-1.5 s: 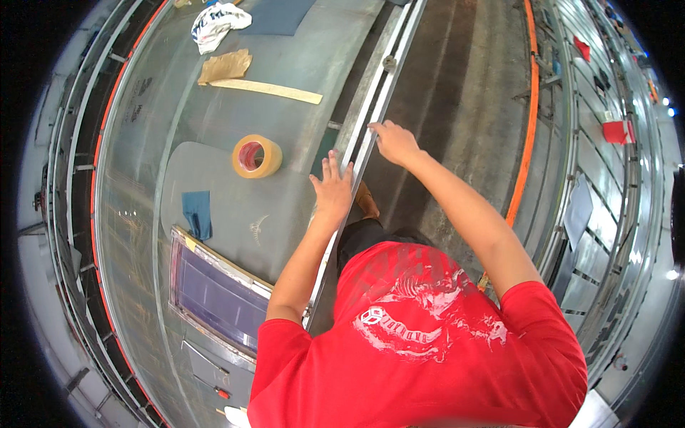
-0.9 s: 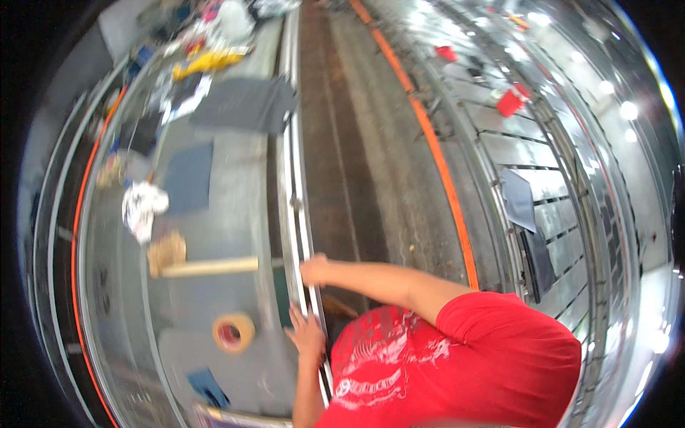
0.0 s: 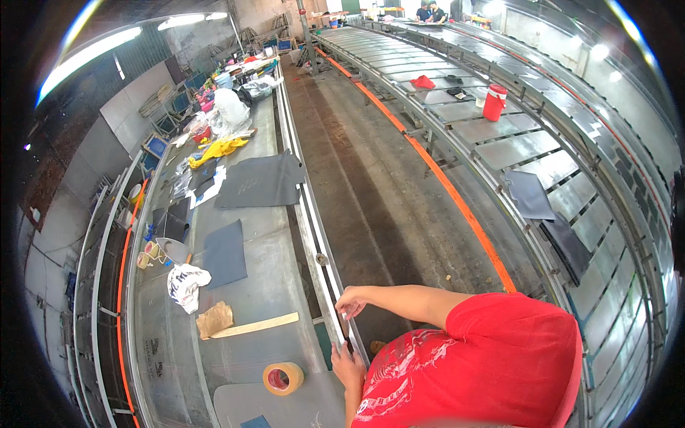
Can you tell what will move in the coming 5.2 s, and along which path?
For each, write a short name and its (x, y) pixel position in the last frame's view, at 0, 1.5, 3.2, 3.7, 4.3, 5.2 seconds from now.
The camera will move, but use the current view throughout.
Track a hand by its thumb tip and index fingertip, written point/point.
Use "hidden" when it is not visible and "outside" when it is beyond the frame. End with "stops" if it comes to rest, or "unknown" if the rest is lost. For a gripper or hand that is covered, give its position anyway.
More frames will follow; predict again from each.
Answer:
purple mesh screen printing frame: outside outside (277, 417) (271, 414) stops
small cutter blade: (345, 316) hidden outside outside outside outside
left hand: (356, 353)/(343, 344) (413, 422)/(418, 416) outside outside outside outside
right hand: (338, 313)/(340, 314) (406, 367)/(407, 364) (266, 357)/(256, 342) (297, 407)/(290, 403) (298, 425)/(286, 418) (298, 419)/(295, 416)

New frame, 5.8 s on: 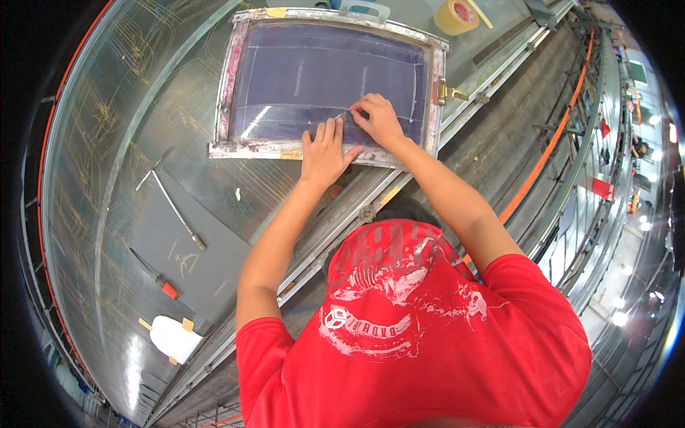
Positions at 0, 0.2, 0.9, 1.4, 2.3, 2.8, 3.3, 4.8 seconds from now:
small cutter blade: (340, 116) (340, 113) (330, 115) (331, 116) (330, 116) (313, 113) hidden (286, 115)
strip of clear tape: hidden hidden hidden hidden hidden (384, 122) hidden (354, 95)
left hand: (359, 147)/(339, 119) (360, 142)/(338, 115) (345, 139)/(331, 116) (344, 140)/(332, 116) (351, 155)/(330, 116) (323, 139)/(307, 115) (322, 134)/(316, 113) (283, 125)/(287, 118)
right hand: (354, 114)/(355, 110) (354, 114)/(354, 110) (350, 112)/(350, 106) (353, 109)/(355, 106) (466, 126)/(466, 122) (400, 110)/(390, 104) (363, 101)/(355, 104) (303, 111)/(303, 107)

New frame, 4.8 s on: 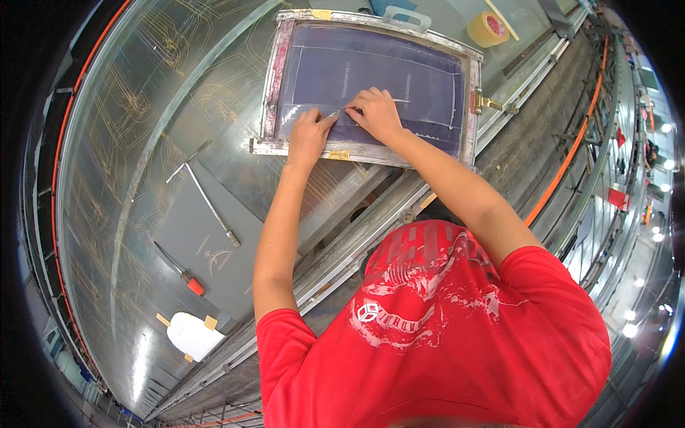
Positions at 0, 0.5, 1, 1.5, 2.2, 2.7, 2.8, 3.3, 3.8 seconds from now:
small cutter blade: (334, 114) (330, 113) (338, 114) (338, 112) (330, 111) (327, 112) (327, 112) (348, 116) (348, 112)
strip of clear tape: (400, 101) (393, 94) (398, 98) (395, 92) (395, 90) (401, 91) (402, 91) (408, 93) (395, 85)
left hand: (330, 125)/(335, 118) (326, 122)/(333, 114) (335, 124)/(339, 117) (336, 121)/(340, 113) (330, 117)/(331, 112) (327, 119)/(328, 115) (327, 119)/(328, 114) (345, 124)/(349, 117) (348, 120)/(352, 112)
right hand: (350, 112)/(351, 109) (347, 111)/(349, 110) (351, 109)/(352, 108) (351, 110)/(354, 109) (349, 106)/(351, 103) (358, 99)/(359, 97) (367, 99)/(366, 96) (364, 107)/(364, 104) (362, 109)/(365, 107)

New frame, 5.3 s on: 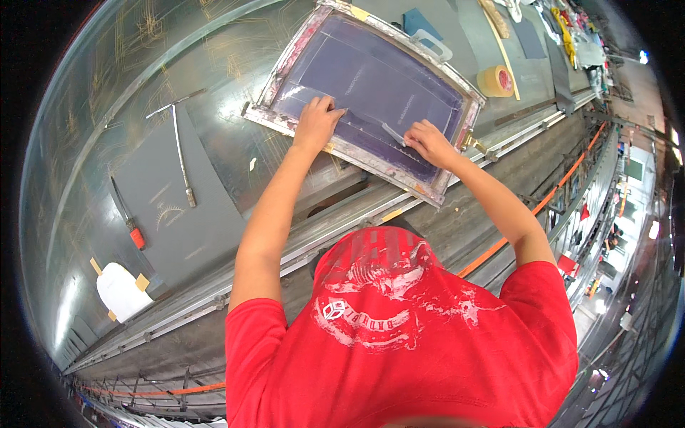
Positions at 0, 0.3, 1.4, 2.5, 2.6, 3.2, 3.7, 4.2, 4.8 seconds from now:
small cutter blade: (342, 111) (341, 111) (321, 120) (412, 153) (414, 152) hidden hidden hidden hidden
strip of clear tape: (393, 133) (479, 145) (448, 245) hidden hidden hidden hidden hidden hidden
left hand: (340, 116)/(344, 112) (339, 118)/(342, 114) (326, 122)/(326, 114) (408, 158)/(412, 153) (408, 157)/(412, 155) (415, 167)/(411, 150) (413, 164)/(411, 144) (410, 164)/(409, 145) (401, 158)/(409, 153)
right hand: (411, 144)/(411, 141) (485, 162)/(484, 157) (460, 220)/(460, 216) (426, 155)/(427, 147) (425, 156)/(426, 150) (423, 153)/(426, 151) (423, 153)/(426, 150) (431, 156)/(433, 152) (475, 168)/(474, 161)

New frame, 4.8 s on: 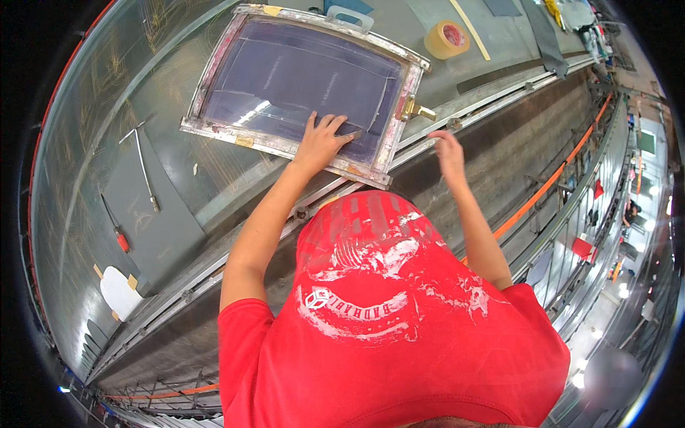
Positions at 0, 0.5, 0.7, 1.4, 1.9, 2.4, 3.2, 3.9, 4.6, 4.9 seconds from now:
small cutter blade: hidden (347, 133) (348, 132) (351, 127) (349, 129) (327, 136) (323, 133) (270, 132) (217, 136) (237, 99)
left hand: (339, 142)/(349, 135) (333, 142)/(346, 133) (336, 142)/(348, 132) (344, 137)/(354, 125) (337, 136)/(348, 130) (320, 140)/(322, 133) (315, 135)/(316, 129) (245, 167)/(245, 170) (222, 137)/(211, 138) (234, 107)/(228, 100)
right hand: (434, 140)/(432, 133) (363, 133)/(364, 126) (363, 129)/(365, 126) (363, 130)/(365, 127) (394, 118)/(398, 118) (471, 230)/(474, 227) (450, 160)/(448, 159) (409, 87)/(406, 83) (318, 141)/(314, 137) (277, 111)/(274, 107)

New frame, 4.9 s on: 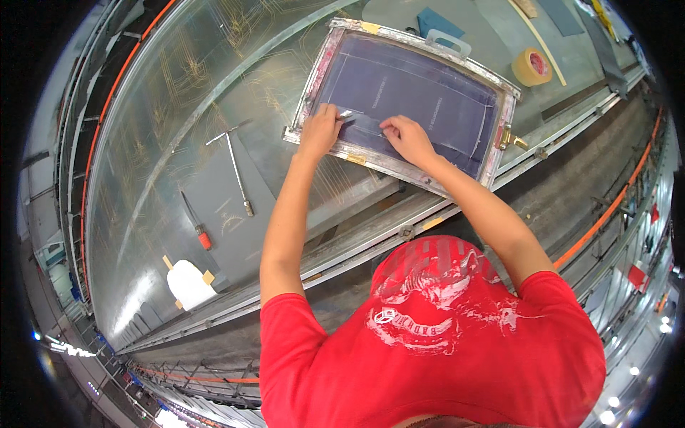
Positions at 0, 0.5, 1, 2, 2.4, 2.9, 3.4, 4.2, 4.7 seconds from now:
small cutter blade: (345, 114) (324, 112) (346, 120) hidden hidden hidden hidden hidden hidden
left hand: (342, 122)/(336, 115) (331, 112)/(326, 104) (351, 124)/(345, 117) (372, 139)/(353, 120) (373, 135)/(355, 114) (375, 139)/(358, 120) (375, 135)/(360, 114) stops
right hand: (388, 131)/(384, 127) (366, 115)/(365, 109) (367, 115)/(365, 105) (360, 109)/(362, 109) (361, 107)/(362, 106) (362, 106)/(364, 104) (360, 105)/(362, 104) (374, 109)/(376, 108) (414, 104)/(413, 102)

